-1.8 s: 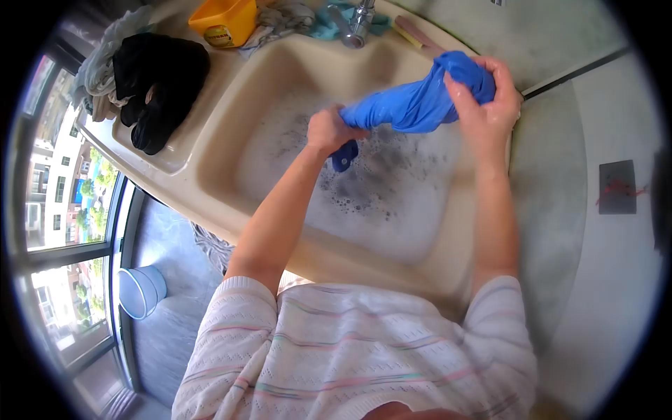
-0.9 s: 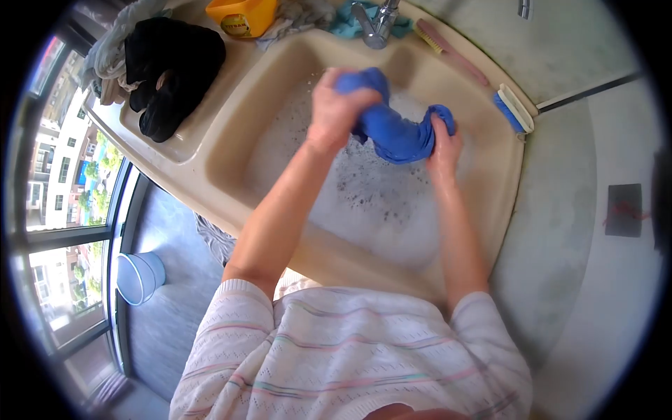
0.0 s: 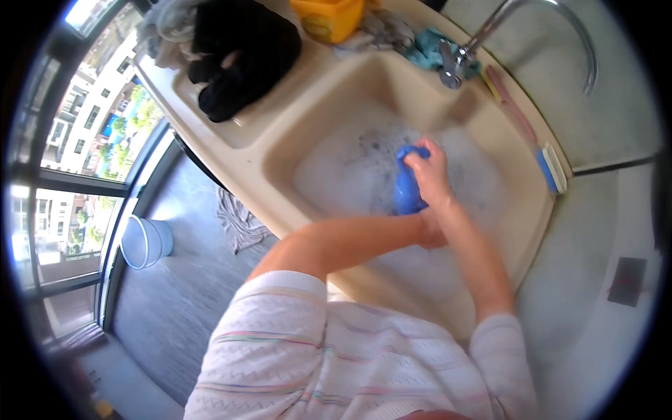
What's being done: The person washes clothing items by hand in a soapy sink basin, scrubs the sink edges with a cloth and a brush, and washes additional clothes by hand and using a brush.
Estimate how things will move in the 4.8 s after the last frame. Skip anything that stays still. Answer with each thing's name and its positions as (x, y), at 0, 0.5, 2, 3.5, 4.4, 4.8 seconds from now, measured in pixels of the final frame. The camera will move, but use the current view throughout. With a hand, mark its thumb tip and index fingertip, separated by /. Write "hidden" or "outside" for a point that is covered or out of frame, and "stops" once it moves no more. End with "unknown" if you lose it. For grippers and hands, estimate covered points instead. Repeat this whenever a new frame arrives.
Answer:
blue garment: (408, 185) (393, 179) (197, 10) stops
teal cloth: (433, 50) (433, 50) (433, 50) (432, 198) (437, 192) (406, 190)
grey rag: (380, 34) (380, 34) (369, 34) (392, 214) (466, 189) hidden
yellow plastic box with lid: (330, 17) (330, 17) (322, 3) (315, 3) stops
left hand: (443, 238)/(456, 235) (436, 232)/(447, 231) (309, 16)/(311, 4) (422, 202)/(424, 195) (427, 192)/(424, 193) (423, 185)/(428, 174)
right hand: (405, 154)/(410, 152) (393, 145)/(396, 142) outside (421, 218)/(423, 212) (459, 205)/(460, 208) (420, 187)/(426, 184)

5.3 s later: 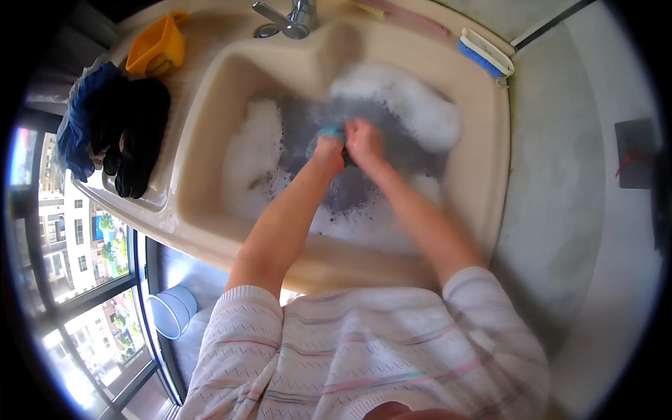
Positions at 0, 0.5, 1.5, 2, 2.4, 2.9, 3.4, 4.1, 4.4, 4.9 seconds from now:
teal cloth: (333, 134) (354, 146) (358, 144) (358, 145) (360, 137) (364, 126) (343, 136) (360, 137) (353, 130) (339, 125)
left hand: (342, 122)/(350, 126) (336, 134)/(331, 130) (352, 115)/(361, 125) (321, 129)/(323, 133) (319, 121)/(332, 116) (327, 138)/(326, 126) (328, 111)/(344, 120) (344, 109)/(346, 108) (339, 134)/(339, 125) (321, 120)/(335, 119)
right hand: (347, 126)/(350, 126) (370, 130)/(371, 129) (350, 117)/(358, 122) (386, 126)/(393, 126) (313, 127)/(319, 128) (405, 115)/(404, 112) (334, 125)/(335, 121) (367, 110)/(372, 113) (374, 131)/(376, 125) (305, 126)/(316, 127)

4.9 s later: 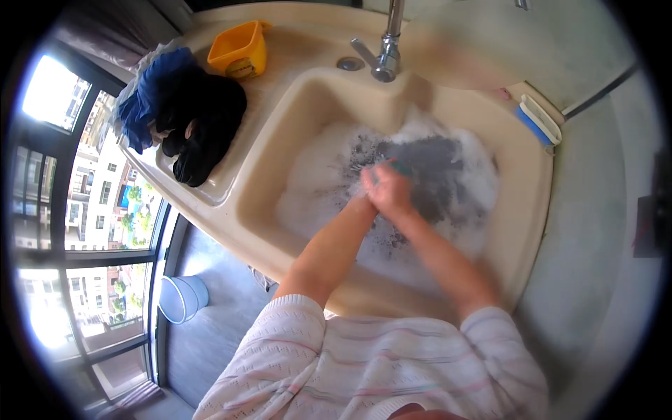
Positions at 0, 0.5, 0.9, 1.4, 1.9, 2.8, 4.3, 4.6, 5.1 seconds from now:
teal cloth: (399, 168) (418, 180) (404, 192) (400, 198) (416, 177) (402, 170) (411, 187) (391, 185) (400, 177)
left hand: (382, 159)/(395, 161) (413, 164)/(417, 163) (384, 173)/(384, 168) (405, 175)/(405, 172) (393, 156)/(394, 163) (399, 177)/(399, 175) (387, 173)/(384, 171) (388, 158)/(400, 163) (405, 177)/(400, 173)
right hand: (373, 164)/(382, 167) (423, 155)/(428, 159) (432, 173)/(439, 167) (390, 156)/(394, 163) (446, 161)/(450, 164) (391, 146)/(405, 150) (436, 183)/(436, 174) (375, 182)/(382, 181) (390, 169)/(397, 168)

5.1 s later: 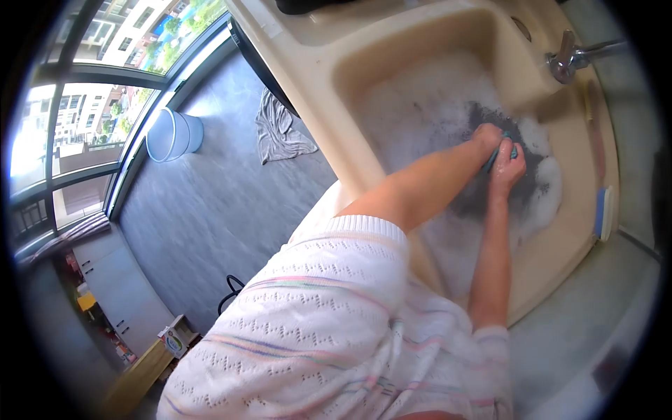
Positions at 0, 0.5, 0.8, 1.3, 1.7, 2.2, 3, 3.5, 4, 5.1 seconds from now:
teal cloth: (498, 152) (497, 163) (513, 150) (507, 170) (500, 165) (515, 161) (501, 150) (513, 166) (498, 149) (404, 60)
left hand: (497, 155)/(493, 148) (510, 142)/(502, 152) (504, 161)/(498, 153) (496, 153)/(495, 147) (497, 142)/(490, 147) (502, 164)/(507, 152) (498, 161)/(499, 155) (517, 146)/(514, 148) (508, 149)/(506, 152) (474, 112)/(472, 115)
right hand: (504, 141)/(506, 144) (505, 146)/(504, 145) (520, 131)/(518, 137) (523, 175)/(523, 176) (519, 175)/(519, 172) (525, 144)/(518, 143) (501, 139)/(503, 136) (517, 161)/(517, 160) (499, 132)/(502, 133) (382, 18)/(375, 12)

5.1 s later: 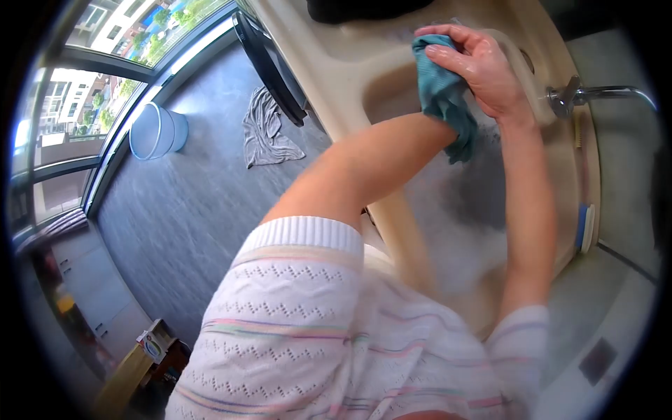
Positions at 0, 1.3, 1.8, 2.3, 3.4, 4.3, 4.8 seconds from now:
teal cloth: (443, 94) (425, 125) (506, 175) (495, 180) (492, 192) (495, 176) (497, 170)
left hand: (476, 136)/(473, 137) (445, 184)/(445, 180) (497, 188)/(488, 183) (498, 174)/(494, 173) (502, 173)/(494, 169) (483, 139)/(480, 145) (481, 130)/(479, 132)
right hand: (431, 51)/(421, 42) (454, 126)/(450, 122) (500, 196)/(498, 192) (507, 160)/(505, 167) (510, 190)/(507, 195) (516, 191)/(511, 193) (516, 197)/(519, 197)

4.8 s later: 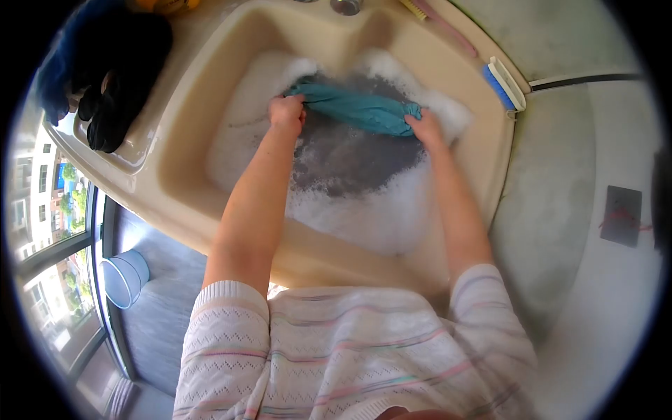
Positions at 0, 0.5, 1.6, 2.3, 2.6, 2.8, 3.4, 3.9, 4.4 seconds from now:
teal cloth: (357, 109) (363, 117) (381, 121) (355, 116) (395, 113) (401, 142) (375, 117) (395, 104) (402, 126)
left hand: (304, 94)/(304, 97) (349, 109)/(349, 118) (393, 107)/(396, 112) (363, 123)/(351, 124) (405, 111)/(402, 128) (418, 126)/(411, 135) (378, 133)/(371, 127) (403, 126)/(392, 130) (412, 147)/(401, 140)
right hand: (402, 114)/(409, 111) (392, 139)/(392, 130) (394, 84)/(376, 75) (357, 79)/(356, 83) (423, 71)/(399, 62) (430, 79)/(415, 75) (369, 74)/(366, 78) (387, 62)/(382, 62) (386, 71)/(380, 72)

